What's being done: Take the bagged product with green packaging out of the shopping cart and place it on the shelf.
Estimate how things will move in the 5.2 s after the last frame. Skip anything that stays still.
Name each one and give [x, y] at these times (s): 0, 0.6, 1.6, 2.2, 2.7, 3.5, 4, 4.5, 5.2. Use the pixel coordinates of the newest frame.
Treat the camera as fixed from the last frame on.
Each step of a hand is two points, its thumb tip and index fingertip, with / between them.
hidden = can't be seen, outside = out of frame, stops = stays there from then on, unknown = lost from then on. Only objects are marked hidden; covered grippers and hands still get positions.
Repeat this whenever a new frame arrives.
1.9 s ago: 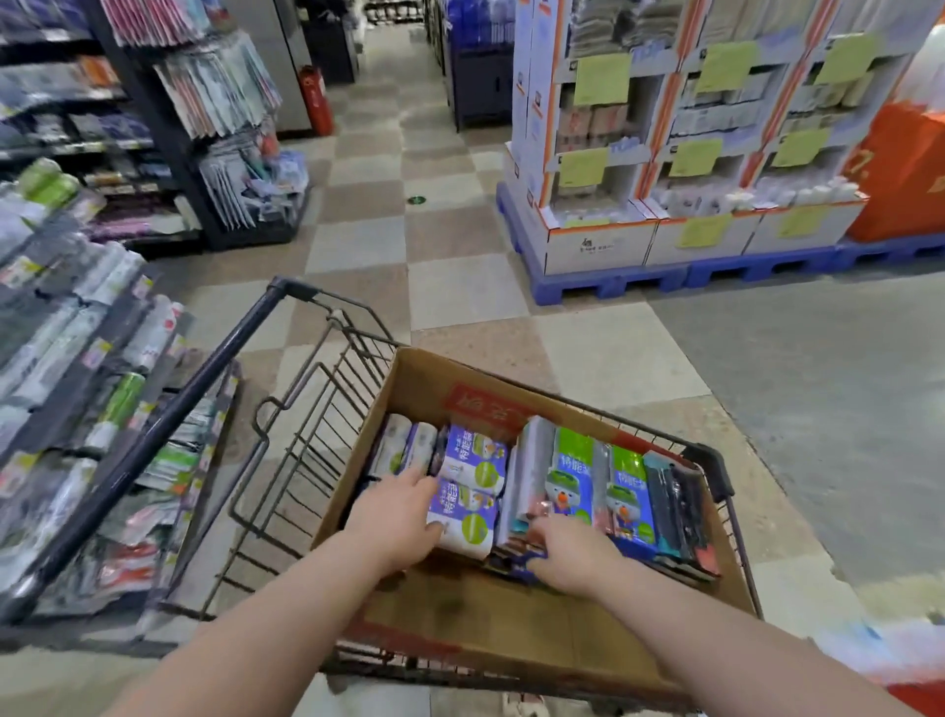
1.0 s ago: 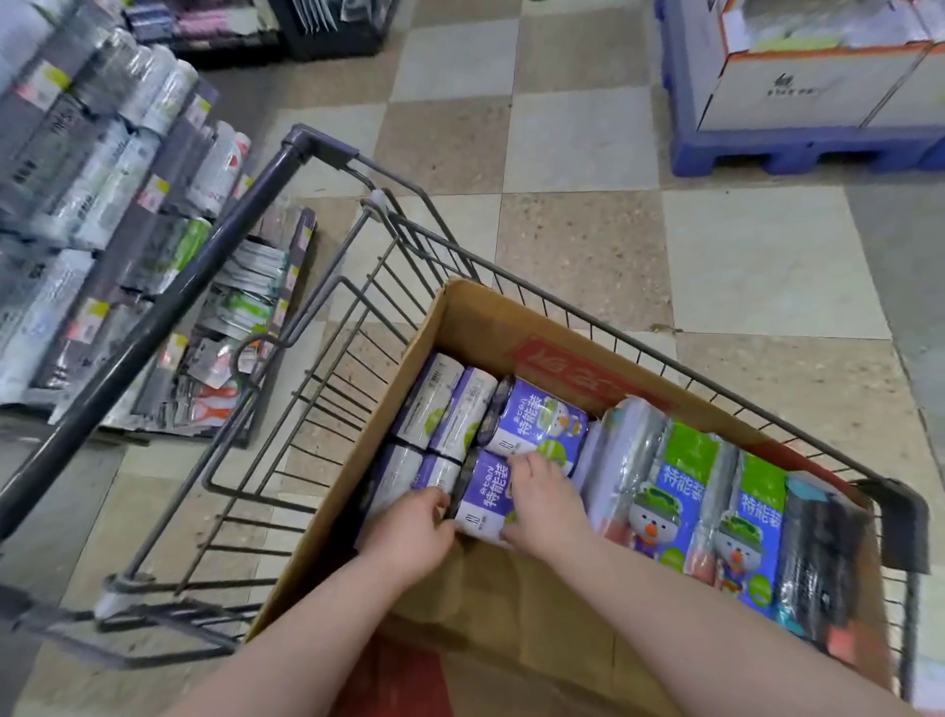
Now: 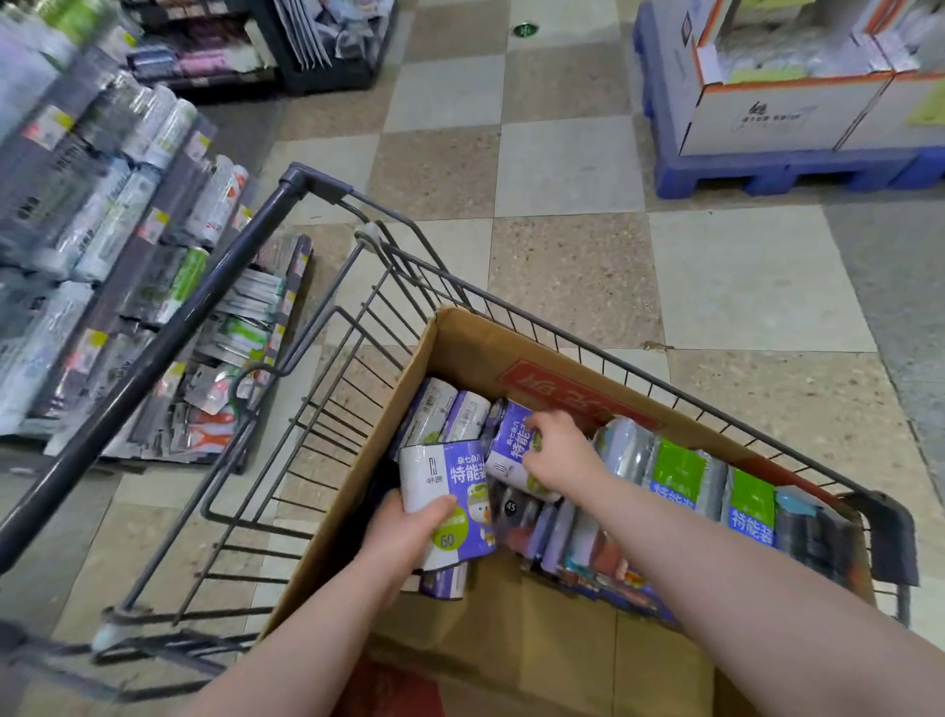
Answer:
purple and white garbage bag pack: [447, 503] [436, 503] [562, 641] hidden hidden hidden hidden hidden hidden
purple and white garbage bag pack: [520, 449] [514, 471] outside hidden hidden hidden hidden hidden hidden
left hand: [454, 500]/[439, 494] [443, 500]/[427, 492] [568, 640]/[575, 611] unknown
right hand: [531, 456]/[528, 423] [503, 494]/[528, 432] outside unknown

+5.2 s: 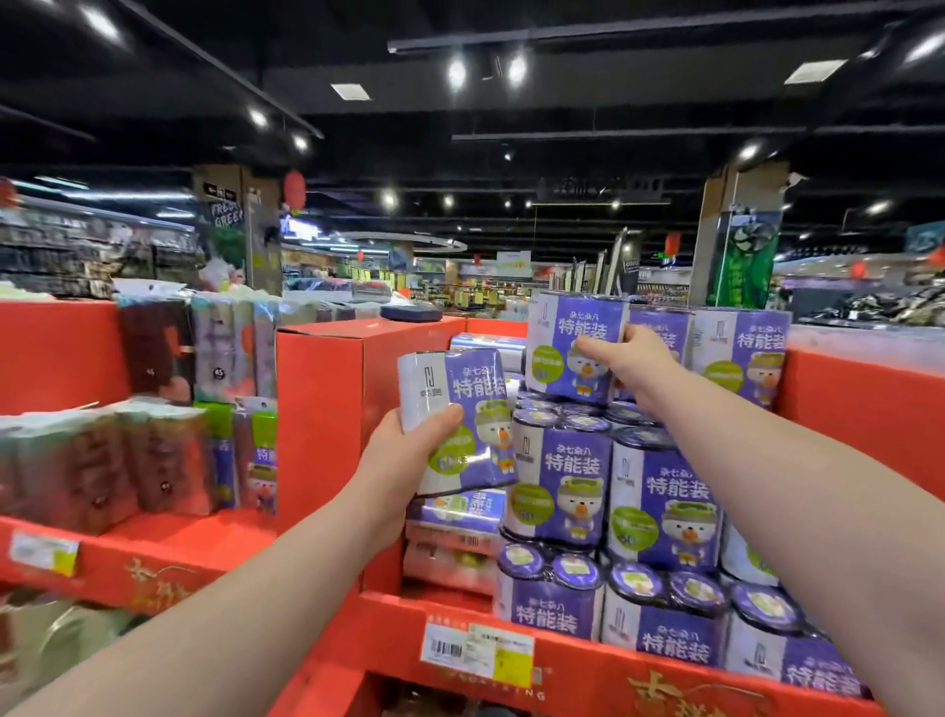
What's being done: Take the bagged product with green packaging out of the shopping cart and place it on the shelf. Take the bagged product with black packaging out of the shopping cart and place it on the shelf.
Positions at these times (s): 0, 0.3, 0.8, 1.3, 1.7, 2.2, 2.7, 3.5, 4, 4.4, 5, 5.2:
purple and white garbage bag pack: [459, 420] [458, 419] [486, 388] [648, 331] [653, 357] [646, 357] [654, 358] [654, 358] hidden hidden hidden hidden
purple and white garbage bag pack: [574, 347] [566, 349] [565, 348] [553, 346] [553, 346] [553, 346] [553, 346] [553, 346] [553, 346] hidden hidden hidden
left hand: [466, 412]/[458, 400] [459, 412]/[461, 400] [486, 380]/[488, 369] [586, 354]/[566, 350] [590, 417]/[573, 414] [588, 415]/[571, 411] [579, 404]/[562, 393] outside unknown
right hand: [573, 337]/[601, 352] [552, 368]/[590, 359] [572, 335]/[602, 330] [653, 319]/[676, 322] [654, 352]/[684, 338] [651, 390]/[679, 368] [672, 383]/[678, 341] outside unknown

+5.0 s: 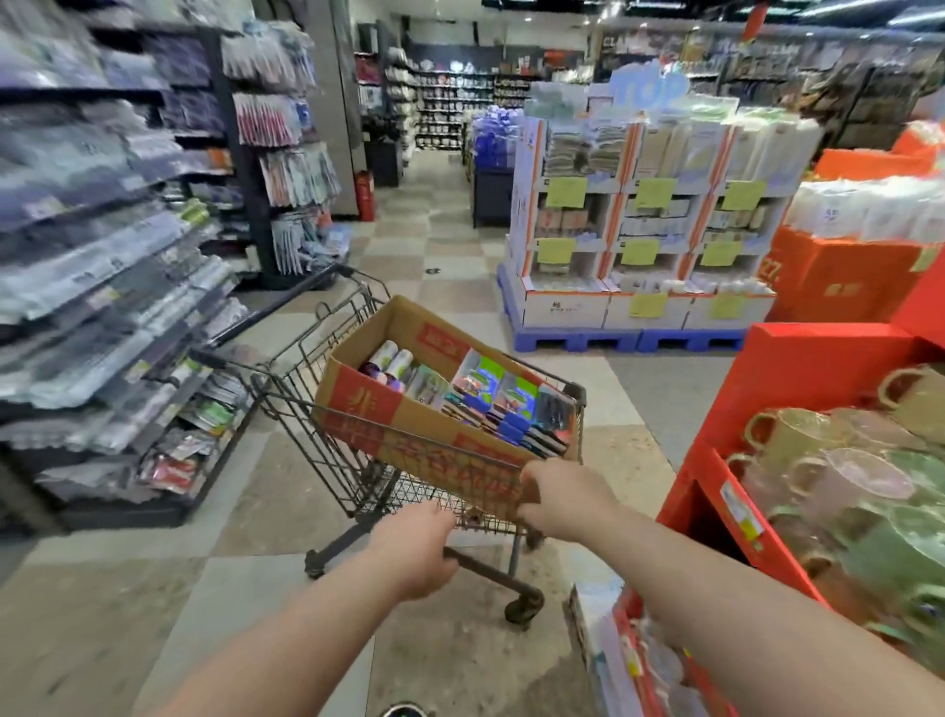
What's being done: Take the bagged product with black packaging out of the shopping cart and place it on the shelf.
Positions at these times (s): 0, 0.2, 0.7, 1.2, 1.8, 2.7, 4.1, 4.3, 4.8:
purple and white garbage bag pack: hidden hidden hidden hidden [379, 358] [368, 387] [441, 344] [468, 359] [555, 470]
purple and white garbage bag pack: hidden hidden [392, 387] [392, 387] [392, 387] [390, 401] [468, 360] [494, 380] [577, 552]
left hand: [459, 552]/[452, 521] [441, 530]/[433, 508] [393, 426]/[391, 414] [398, 355]/[401, 349] [390, 372]/[386, 368] [385, 391]/[353, 391] [442, 337]/[448, 342] [474, 358]/[479, 359] [573, 477]/[588, 482]
right hand: [516, 500]/[518, 480] [492, 421]/[495, 405] [440, 405]/[444, 395] [436, 410]/[443, 409] [426, 374]/[428, 380] [383, 401]/[392, 408] [463, 354]/[484, 381] [490, 372]/[514, 404] [586, 536]/[632, 598]

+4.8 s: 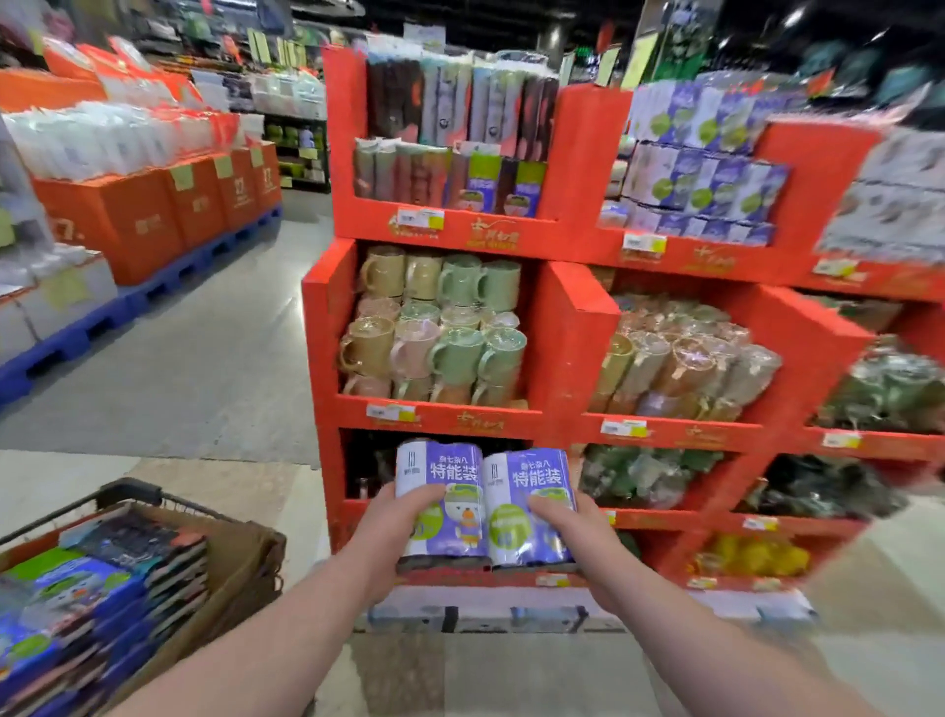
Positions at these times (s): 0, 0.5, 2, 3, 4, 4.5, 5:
purple and white garbage bag pack: [442, 500] [733, 455] [739, 208] [724, 125] [722, 123] [767, 122] [765, 132]
purple and white garbage bag pack: [529, 507] [834, 481] [806, 191] [779, 121] [773, 125] hidden hidden
left hand: [452, 485]/[443, 479] [730, 448]/[720, 442] [738, 200]/[727, 200] [717, 118]/[718, 113] [722, 117]/[712, 114] [726, 146]/[705, 138] [711, 162]/[698, 149]
right hand: [520, 493]/[536, 489] [815, 466]/[803, 473] [799, 192]/[792, 200] [772, 127]/[788, 97] [745, 84]/[737, 75] [770, 113]/[767, 87] [771, 126]/[774, 92]

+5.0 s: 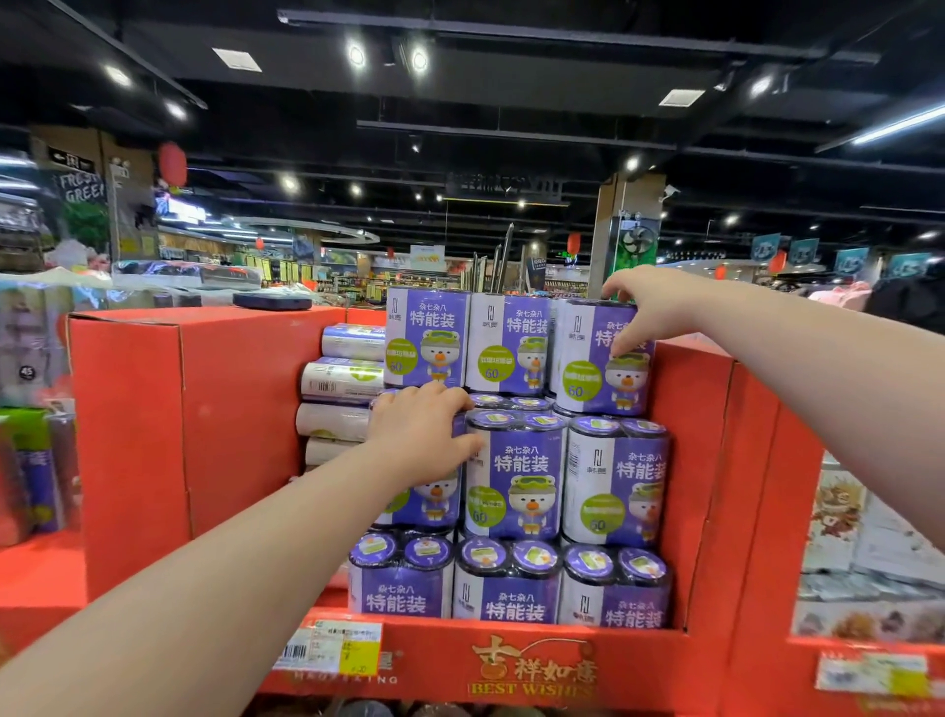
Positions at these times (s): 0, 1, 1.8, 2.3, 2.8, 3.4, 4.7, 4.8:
left hand: [487, 427]/[471, 396] [432, 581]/[409, 553] unknown
right hand: [605, 350]/[602, 291] [467, 570]/[460, 537] unknown

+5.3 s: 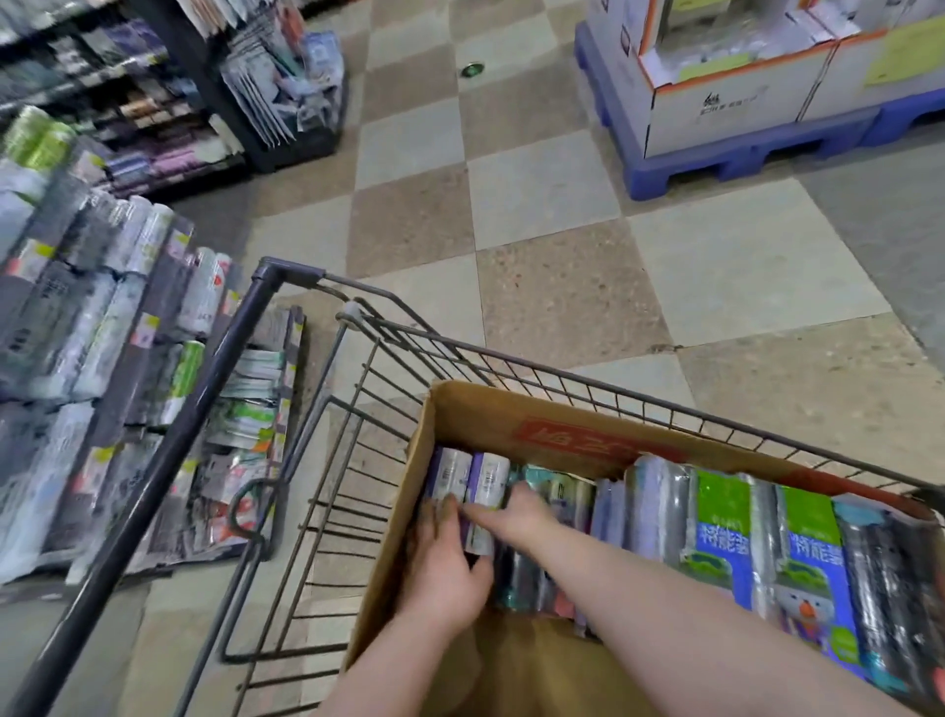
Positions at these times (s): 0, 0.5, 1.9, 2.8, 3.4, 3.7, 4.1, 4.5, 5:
purple and white garbage bag pack: [447, 479] [454, 482] [522, 603] hidden hidden hidden hidden hidden hidden
purple and white garbage bag pack: [486, 498] [500, 505] [650, 657] hidden hidden hidden hidden hidden hidden
left hand: [483, 542]/[443, 483] [478, 520]/[436, 473] [539, 637]/[521, 601] unknown
right hand: [462, 505]/[493, 490] [493, 522]/[488, 504] [641, 650]/[704, 616] unknown

